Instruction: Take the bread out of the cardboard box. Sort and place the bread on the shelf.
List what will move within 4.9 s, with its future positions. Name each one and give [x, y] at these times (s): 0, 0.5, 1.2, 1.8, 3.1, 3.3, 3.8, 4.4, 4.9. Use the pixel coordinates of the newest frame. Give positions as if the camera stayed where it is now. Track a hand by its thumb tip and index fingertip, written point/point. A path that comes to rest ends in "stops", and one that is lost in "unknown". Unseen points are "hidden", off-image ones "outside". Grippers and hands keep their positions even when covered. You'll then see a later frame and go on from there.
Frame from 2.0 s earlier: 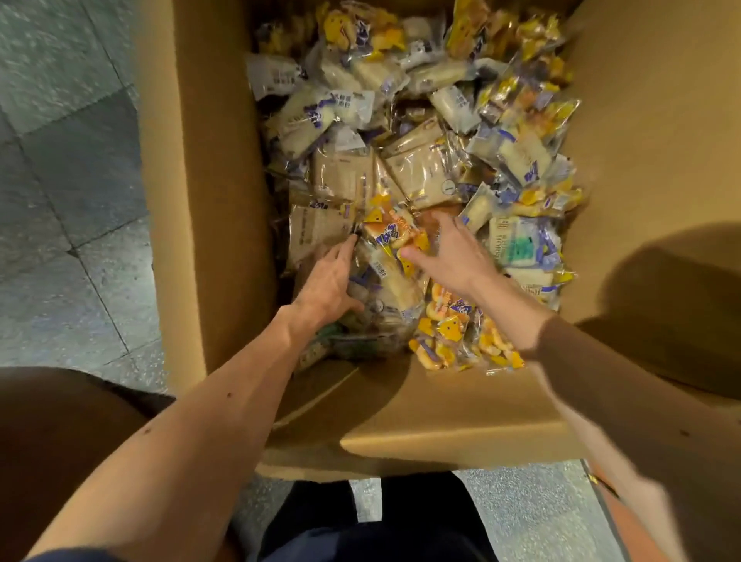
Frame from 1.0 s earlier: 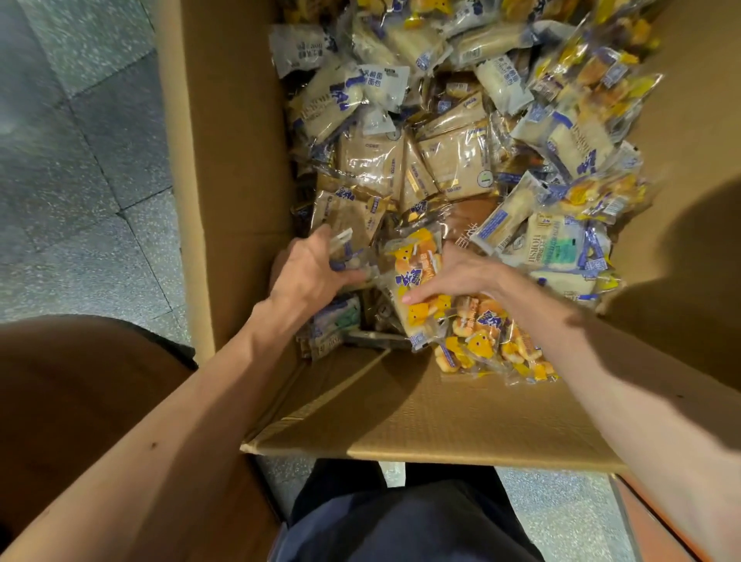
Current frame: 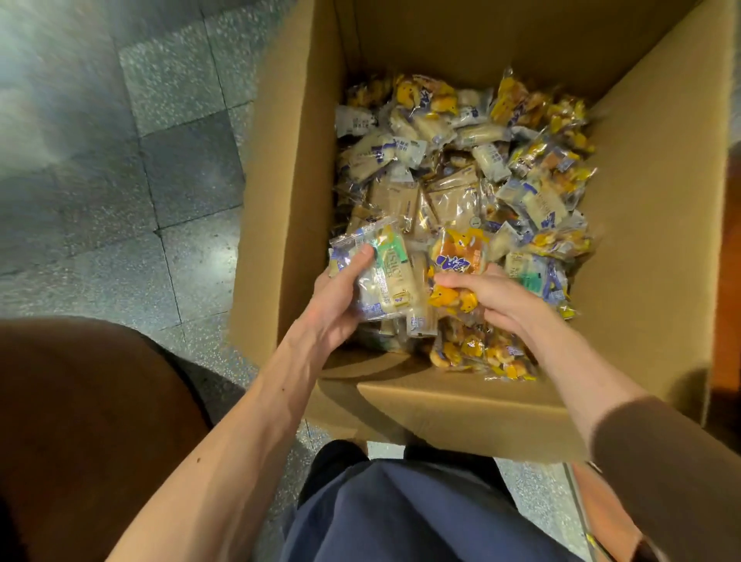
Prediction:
clear bread packet with green and blue label: [382, 272] [371, 278] outside outside outside outside outside outside outside
yellow-orange cartoon bread packet: [456, 269] [462, 259] outside outside outside outside outside outside outside
slim white and blue bread packet: [421, 301] [273, 453] outside outside outside outside outside outside outside
left hand: [377, 254]/[380, 255] [361, 261]/[368, 248] outside outside outside outside outside outside outside
right hand: [430, 280]/[453, 265] [409, 301]/[426, 254] unknown

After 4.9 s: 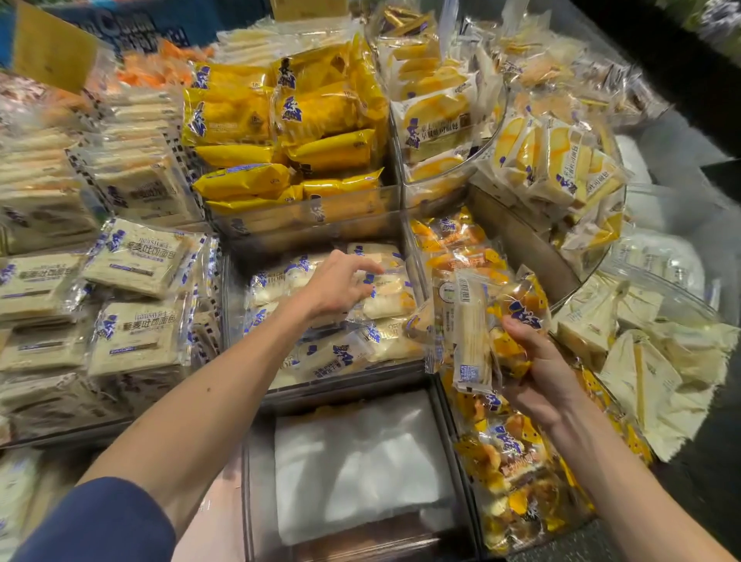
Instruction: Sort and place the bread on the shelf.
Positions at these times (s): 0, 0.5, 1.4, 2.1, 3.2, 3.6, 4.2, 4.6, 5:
yellow-orange cartoon bread packet: [519, 319] [522, 332] [575, 408] outside outside outside outside outside outside
slim white and blue bread packet: [470, 331] [474, 343] [511, 425] [717, 431] outside [730, 269] [716, 277] outside [709, 238]
tan flat bread packet: [443, 319] [444, 332] hidden outside outside outside outside outside outside
left hand: [370, 287]/[385, 270] [371, 337]/[355, 332] [582, 436]/[500, 359] [716, 422]/[705, 396] outside outside/[726, 285] outside/[704, 279] [736, 227]/outside [715, 224]/[695, 216]
right hand: [514, 332]/[480, 315] [499, 337]/[483, 331] [549, 416]/[517, 409] outside/[722, 425] outside outside outside outside outside

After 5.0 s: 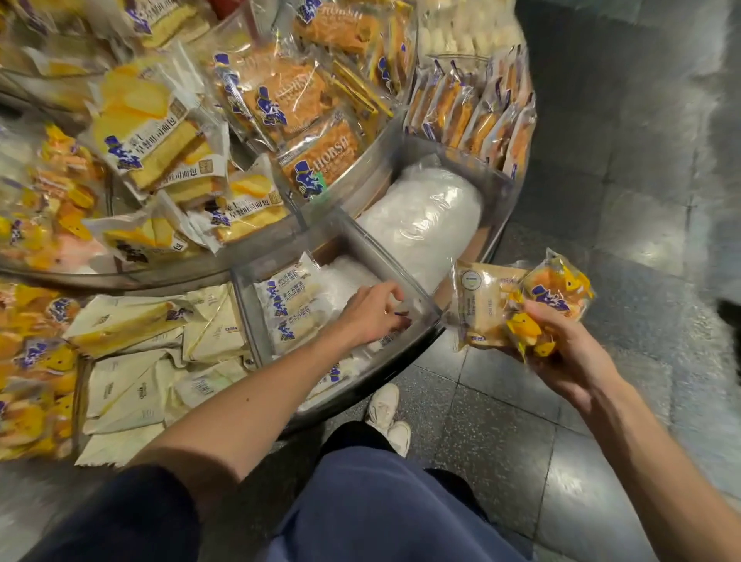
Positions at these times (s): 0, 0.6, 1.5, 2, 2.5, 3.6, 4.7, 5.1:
yellow-orange cartoon bread packet: [549, 304] [531, 299] [479, 343] [228, 379] outside outside outside outside
slim white and blue bread packet: [388, 333] [392, 348] hidden hidden hidden hidden hidden hidden
tan flat bread packet: [486, 304] [472, 298] [428, 365] [185, 413] outside outside outside outside
tan flat bread packet: hidden hidden [358, 375] outside hidden outside outside outside
left hand: [406, 322]/[402, 303] [389, 341]/[404, 336] [380, 316]/[385, 303] [100, 398]/[155, 368] outside outside outside outside
right hand: [522, 304]/[505, 290] [504, 296]/[490, 281] [484, 373]/[445, 340] [205, 421]/[217, 373] outside outside outside outside

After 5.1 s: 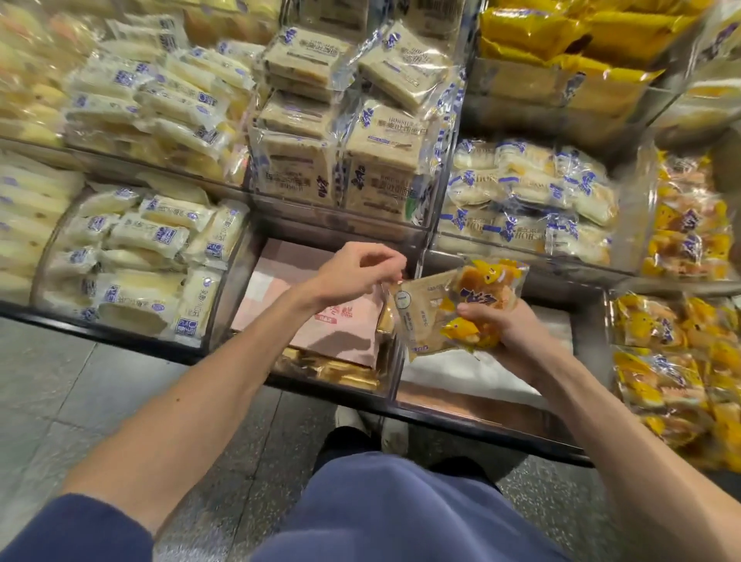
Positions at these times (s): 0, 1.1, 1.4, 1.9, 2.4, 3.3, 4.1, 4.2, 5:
yellow-orange cartoon bread packet: [480, 301] [469, 291] [468, 289] [457, 292] [449, 304] outside outside outside outside
tan flat bread packet: [426, 313] [392, 333] [389, 333] [384, 349] [382, 354] hidden hidden hidden hidden
left hand: [400, 264]/[406, 265] [391, 361]/[397, 293] [399, 328]/[397, 297] [394, 336]/[394, 302] [386, 337]/[398, 310] [734, 294]/[706, 298] outside outside [738, 252]/[731, 238]
right hand: [457, 314]/[452, 296] [445, 303]/[443, 280] [443, 301]/[443, 282] [436, 303]/[437, 285] [454, 271]/[428, 281] [678, 379]/[675, 354] outside outside outside/[740, 250]

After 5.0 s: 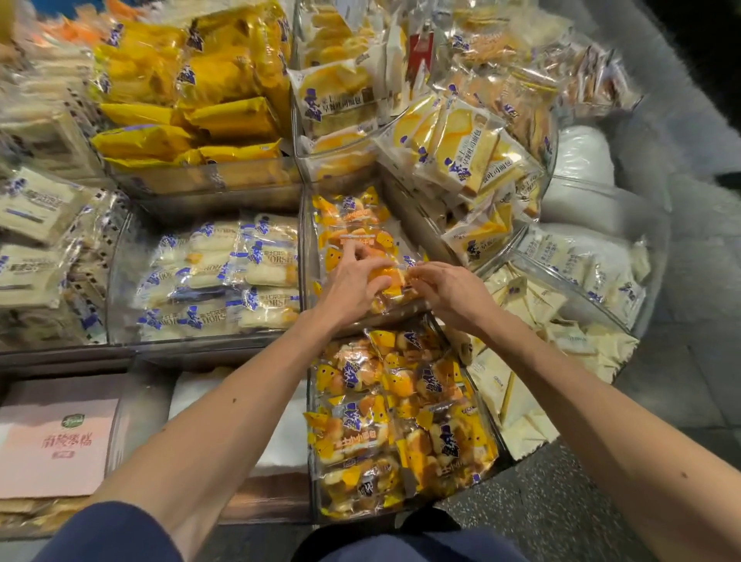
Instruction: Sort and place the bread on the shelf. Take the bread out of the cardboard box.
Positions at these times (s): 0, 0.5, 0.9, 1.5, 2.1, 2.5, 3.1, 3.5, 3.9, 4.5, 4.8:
yellow-orange cartoon bread packet: [388, 278] [383, 262] stops
left hand: [389, 280]/[391, 265] [380, 395]/[345, 387] outside outside outside outside outside outside outside unknown
right hand: [410, 279]/[406, 272] [418, 482]/[434, 504] outside unknown

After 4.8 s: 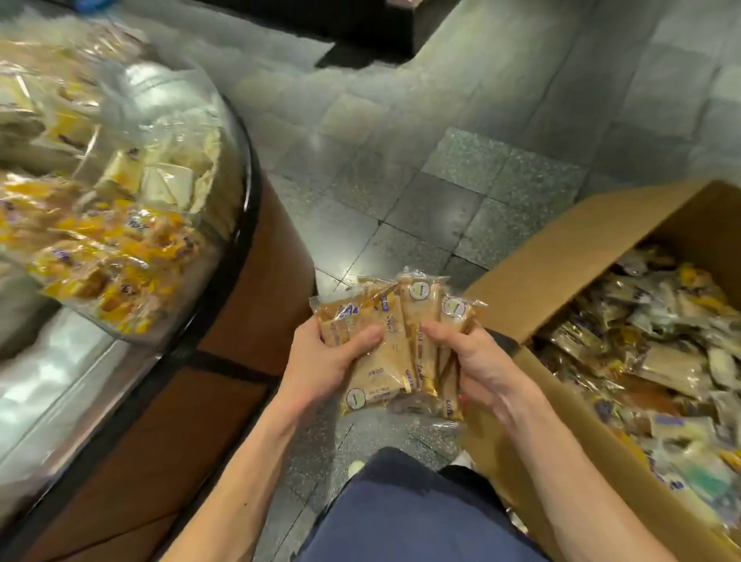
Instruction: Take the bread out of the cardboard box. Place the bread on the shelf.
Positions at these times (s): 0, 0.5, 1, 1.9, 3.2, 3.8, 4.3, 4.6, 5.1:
tan bread packet with blue logo: [370, 348] [43, 380] outside outside outside outside outside stops
tan bread packet with round seal: [419, 319] [83, 326] outside outside outside outside outside outside outside
bunch of tan bread packets: [446, 359] [137, 340] outside outside outside outside outside outside outside
left hand: [383, 338]/[368, 323] [64, 353]/[60, 322] outside outside outside outside outside outside outside
right hand: [415, 329]/[405, 334] [41, 332]/[122, 300] outside outside outside outside outside outside outside

